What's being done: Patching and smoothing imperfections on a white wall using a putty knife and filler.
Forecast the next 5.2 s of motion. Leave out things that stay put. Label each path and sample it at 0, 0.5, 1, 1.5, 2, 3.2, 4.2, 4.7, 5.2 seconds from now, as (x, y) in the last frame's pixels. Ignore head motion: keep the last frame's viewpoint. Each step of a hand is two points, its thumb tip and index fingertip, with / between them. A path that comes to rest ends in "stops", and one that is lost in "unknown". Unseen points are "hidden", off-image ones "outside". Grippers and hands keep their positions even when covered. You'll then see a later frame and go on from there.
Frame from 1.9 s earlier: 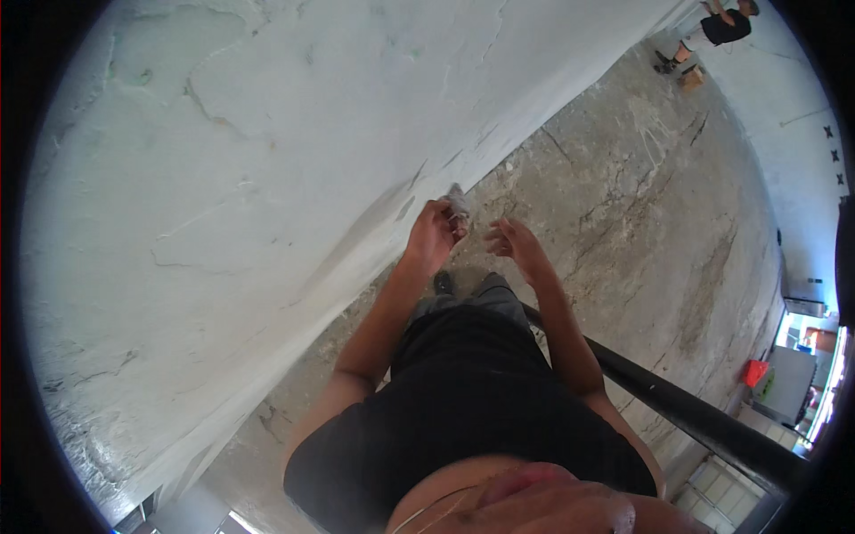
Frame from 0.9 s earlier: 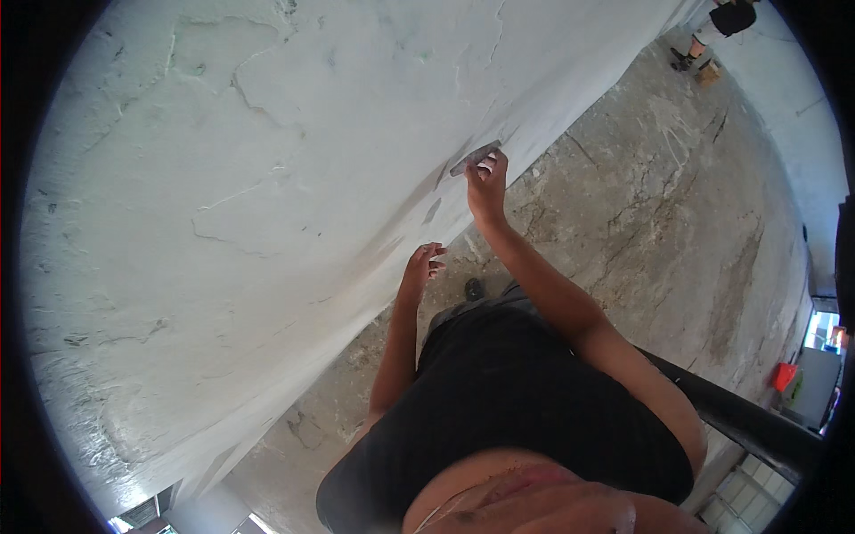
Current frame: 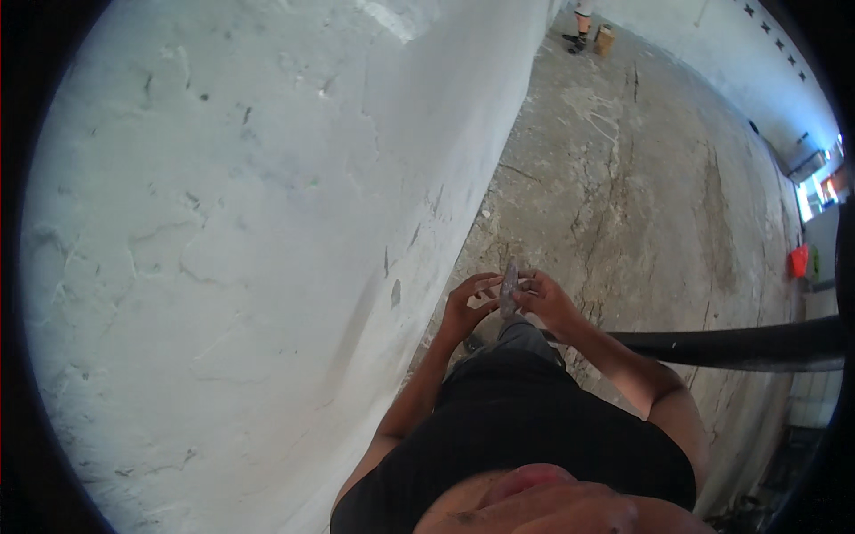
small gray scraper-like smoothing piece: (509, 287) (511, 275) (450, 256) (414, 270) (383, 282) (382, 260) (383, 252) (380, 247) (384, 244)
left hand: (498, 305)/(500, 276) (506, 292)/(504, 264) (454, 267)/(443, 259) (411, 277)/(412, 273) (381, 288)/(385, 287) (372, 268)/(376, 259) (384, 258)/(385, 247) (380, 253)/(381, 246) (373, 253)/(378, 243)
right hand: (517, 292)/(515, 275) (517, 279)/(515, 264) (538, 310)/(537, 279) (545, 296)/(542, 264) (545, 284)/(544, 254) (545, 290)/(542, 262) (541, 293)/(540, 262) (535, 310)/(527, 280) (533, 314)/(524, 282)

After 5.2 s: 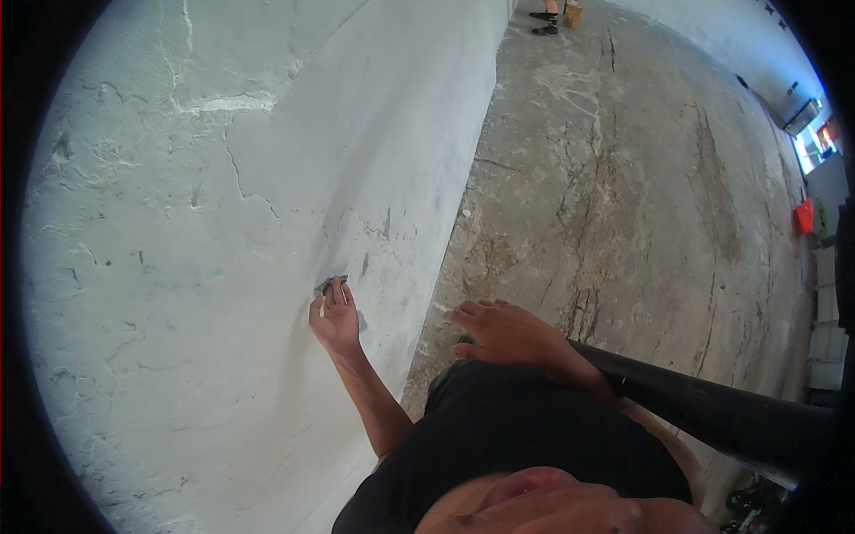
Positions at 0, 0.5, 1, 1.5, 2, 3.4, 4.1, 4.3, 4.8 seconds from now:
small gray scraper-like smoothing piece: (330, 283) (330, 284) (328, 287) (348, 256) (354, 232) (370, 226) (375, 231) (390, 229) (382, 234)
left hand: (319, 295)/(326, 282) (315, 294)/(324, 283) (313, 297)/(324, 282) (346, 252)/(345, 257) (355, 230)/(353, 235) (366, 224)/(365, 222) (373, 228)/(372, 228) (386, 228)/(384, 229) (380, 235)/(377, 237)
right hand: (460, 350)/(453, 315) (460, 350)/(451, 315) (456, 355)/(447, 321) (465, 348)/(455, 312) (466, 344)/(461, 308) (456, 336)/(449, 298) stops

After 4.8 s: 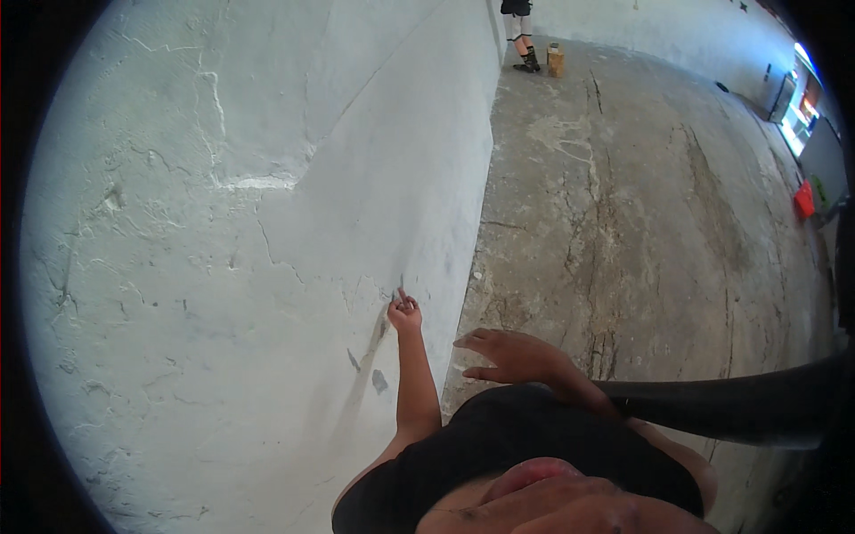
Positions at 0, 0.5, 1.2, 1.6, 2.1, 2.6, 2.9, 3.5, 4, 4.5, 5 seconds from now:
small gray scraper-like smoothing piece: (398, 299) (405, 296) (396, 307) (384, 299) (384, 295) (377, 300) (373, 297) (389, 287) (380, 290) (378, 304) (383, 297)
left hand: (396, 300)/(394, 302) (407, 295)/(402, 295) (398, 311)/(393, 307) (388, 303)/(382, 294) (386, 301)/(382, 295) (378, 303)/(377, 294) (377, 301)/(376, 291) (391, 289)/(388, 282) (378, 288)/(379, 286) (374, 308)/(380, 298) (377, 300)/(381, 292)

